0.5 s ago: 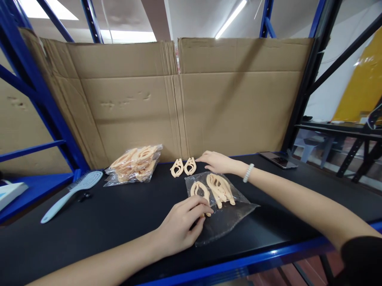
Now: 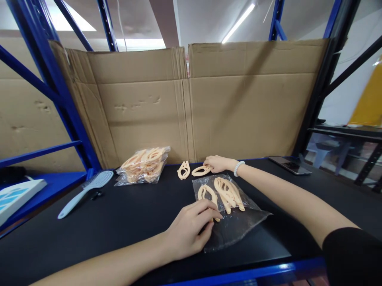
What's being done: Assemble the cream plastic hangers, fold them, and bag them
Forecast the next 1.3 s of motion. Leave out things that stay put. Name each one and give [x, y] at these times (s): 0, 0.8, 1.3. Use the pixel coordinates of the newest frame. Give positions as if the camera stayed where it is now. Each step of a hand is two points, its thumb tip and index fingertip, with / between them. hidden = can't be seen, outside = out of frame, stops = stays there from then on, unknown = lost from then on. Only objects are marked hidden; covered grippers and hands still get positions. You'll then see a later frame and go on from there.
folded cream plastic hanger: [201, 170] [260, 225] [215, 196]
left hand: [211, 223]/[223, 220] [211, 219]/[224, 216] [212, 215]/[225, 210]
right hand: [211, 169]/[205, 168] [292, 235]/[286, 239] [224, 223]/[215, 213]

